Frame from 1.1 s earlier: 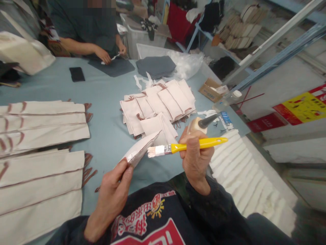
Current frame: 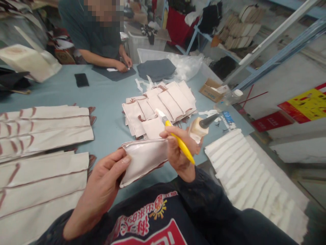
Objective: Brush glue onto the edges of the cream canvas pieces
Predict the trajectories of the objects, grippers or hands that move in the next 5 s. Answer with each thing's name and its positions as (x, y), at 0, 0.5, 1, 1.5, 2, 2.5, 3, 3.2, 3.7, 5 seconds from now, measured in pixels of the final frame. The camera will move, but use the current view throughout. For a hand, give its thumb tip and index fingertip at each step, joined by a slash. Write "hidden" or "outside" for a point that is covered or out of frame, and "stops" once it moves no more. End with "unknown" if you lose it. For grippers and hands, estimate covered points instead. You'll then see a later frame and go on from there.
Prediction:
yellow-handled glue brush: (176, 136) (172, 124) (178, 152) (168, 160) (168, 155) (170, 159) (167, 163) (163, 167) hidden (175, 161)
cream canvas piece with brown trim: (144, 160) (149, 151) (141, 165) (134, 158) (136, 158) (145, 170) (143, 173) (142, 173) (144, 170) (141, 169)
left hand: (137, 158)/(142, 149) (137, 170)/(142, 173) (137, 170)/(142, 176) (134, 172)/(141, 172) (132, 170)/(138, 170) (139, 167)/(143, 159) (142, 173)/(144, 168) (142, 172)/(145, 166) (141, 170)/(146, 159) (135, 167)/(137, 171)
right hand: (169, 137)/(164, 132) (167, 119)/(160, 121) (187, 139)/(174, 151) (173, 150)/(163, 165) (173, 143)/(162, 159) (167, 154)/(157, 163) (167, 168)/(156, 171) (164, 164)/(154, 168) unknown

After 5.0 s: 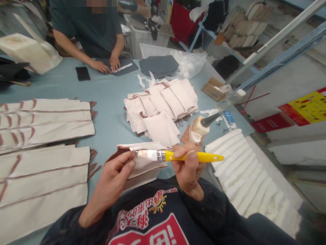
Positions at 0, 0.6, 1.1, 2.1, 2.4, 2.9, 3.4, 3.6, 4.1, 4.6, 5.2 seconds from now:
yellow-handled glue brush: (178, 157) (161, 145) (175, 126) (172, 168) (175, 172) (178, 154) (184, 164) (180, 156) (182, 152) (177, 132) (177, 151)
cream canvas piece with brown trim: (143, 163) (144, 165) (153, 152) (137, 151) (142, 157) (152, 172) (155, 179) (155, 180) (151, 178) (154, 159) (144, 170)
left hand: (138, 161)/(139, 165) (140, 160)/(146, 152) (139, 169)/(144, 175) (133, 170)/(136, 180) (136, 170)/(135, 183) (141, 165)/(144, 166) (143, 175)/(149, 169) (142, 176)/(147, 170) (138, 171)/(144, 161) (133, 169)/(139, 169) (134, 174)/(138, 181)
right hand: (186, 150)/(169, 157) (157, 143)/(151, 141) (173, 122)/(167, 122) (169, 162)/(160, 170) (169, 170)/(157, 176) (183, 142)/(172, 156) (177, 157)/(166, 161) (177, 155)/(167, 160) (177, 150)/(168, 146) (174, 130)/(167, 131) (183, 142)/(171, 153)

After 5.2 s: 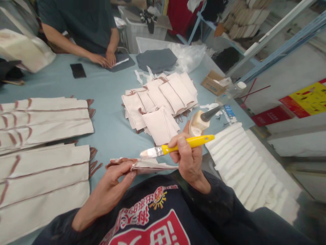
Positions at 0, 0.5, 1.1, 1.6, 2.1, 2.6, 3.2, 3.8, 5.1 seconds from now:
yellow-handled glue brush: (177, 146) (166, 152) (175, 146) (188, 174) (175, 158) (165, 146) (170, 149) (169, 147) (164, 159)
cream canvas piece with brown trim: (144, 166) (143, 163) (146, 167) (141, 157) (142, 160) (143, 164) (149, 166) (150, 165) (151, 155)
left hand: (135, 169)/(139, 176) (131, 173)/(136, 184) (134, 169)/(140, 179) (134, 166)/(145, 166) (136, 170)/(146, 172) (133, 168)/(144, 172) (134, 163)/(139, 166) (136, 165)/(142, 159) (138, 165)/(143, 150)
right hand: (183, 135)/(171, 147) (169, 136)/(161, 154) (174, 139)/(163, 152) (174, 176)/(162, 181) unknown

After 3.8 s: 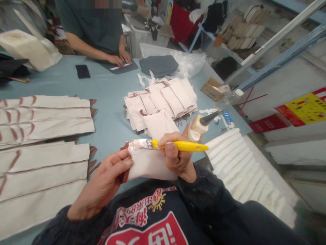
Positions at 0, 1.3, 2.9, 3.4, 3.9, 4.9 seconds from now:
yellow-handled glue brush: (169, 145) (164, 156) (168, 134) (140, 141) (161, 138) (210, 134)
cream canvas piece with brown trim: (150, 163) (151, 154) (88, 101) (72, 117) (75, 112) (75, 112)
left hand: (138, 161)/(142, 157) (138, 163)/(144, 149) (50, 98)/(58, 100) (55, 127)/(53, 121) (72, 121)/(71, 118) (130, 138)/(137, 136)
right hand: (164, 146)/(155, 148) (168, 152)/(157, 157) (165, 128)/(161, 130) (137, 134)/(138, 139) (163, 133)/(156, 138) (214, 130)/(203, 132)

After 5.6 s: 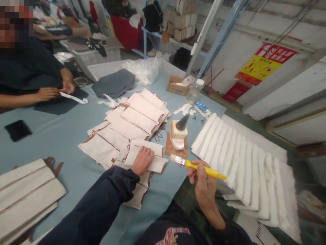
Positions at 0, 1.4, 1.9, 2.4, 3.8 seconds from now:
yellow-handled glue brush: (198, 167) (203, 182) (202, 175) (184, 167) (161, 191)
cream canvas piece with brown trim: (148, 157) (139, 175) (140, 179) hidden (110, 220)
left hand: (155, 161)/(155, 155) (135, 176)/(130, 168) (129, 179)/(130, 175) unknown
right hand: (200, 163)/(192, 164) (207, 182)/(196, 176) (203, 175)/(192, 170) (185, 166)/(177, 164) (157, 192)/(150, 187)

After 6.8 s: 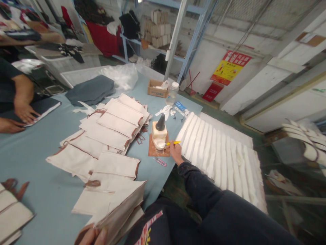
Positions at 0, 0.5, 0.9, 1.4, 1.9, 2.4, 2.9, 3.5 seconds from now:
yellow-handled glue brush: (172, 144) (170, 146) (169, 155) (146, 171) (106, 220) (97, 234) (93, 233) (104, 205)
cream canvas piece with brown trim: hidden hidden hidden (113, 220) (85, 228) (70, 229) (75, 221) (79, 217)
right hand: (168, 141)/(168, 144) (167, 146)/(165, 145) (168, 157)/(165, 155) (150, 161)/(145, 168) (106, 205)/(106, 218) (88, 220)/(96, 234) (87, 209)/(97, 222) (93, 195)/(104, 207)

